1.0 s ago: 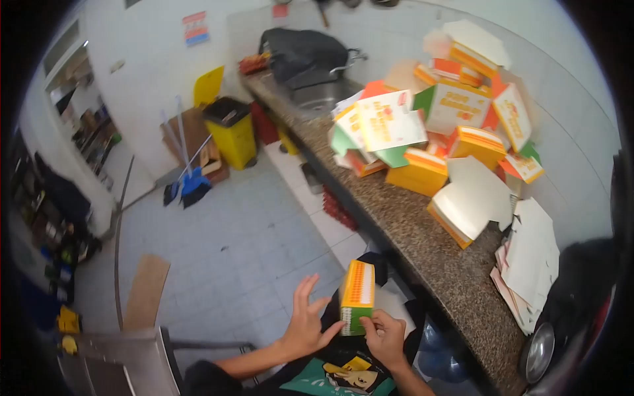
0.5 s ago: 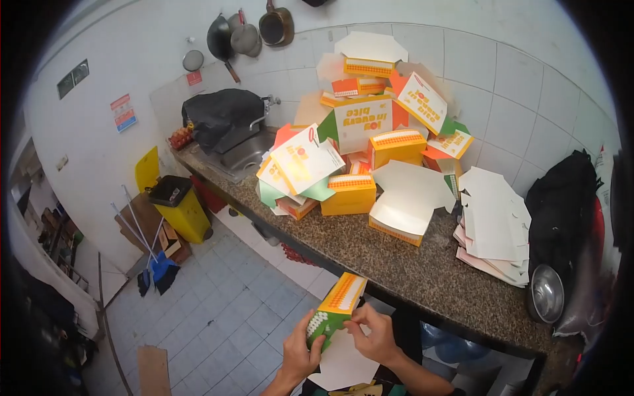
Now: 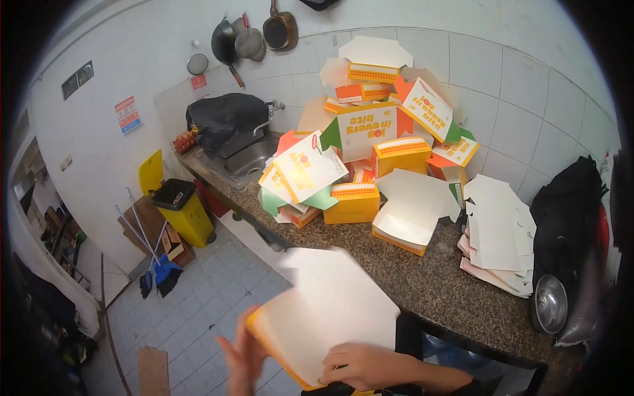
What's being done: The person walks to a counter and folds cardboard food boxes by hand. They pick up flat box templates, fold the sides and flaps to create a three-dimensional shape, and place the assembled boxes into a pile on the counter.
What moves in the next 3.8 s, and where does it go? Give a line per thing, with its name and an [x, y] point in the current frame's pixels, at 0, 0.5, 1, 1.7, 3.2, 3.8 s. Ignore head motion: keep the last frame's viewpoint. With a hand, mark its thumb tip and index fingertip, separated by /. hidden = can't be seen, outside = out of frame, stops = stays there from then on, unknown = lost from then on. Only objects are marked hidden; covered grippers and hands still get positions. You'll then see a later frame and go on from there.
yellow, green and orange cardboard food box: [323, 319] [348, 129] [449, 69] [454, 212] [410, 213] [411, 219]
left hand: [218, 337]/[251, 307] [287, 122]/[315, 123] [394, 164]/[393, 146] [369, 309]/[368, 301] [387, 267]/[371, 244] [389, 326]/[387, 315]
right hand: [340, 378]/[327, 378] [435, 300]/[438, 276] [480, 274]/[493, 249] [467, 207]/[480, 192] [428, 250]/[424, 224] [488, 276]/[493, 252]

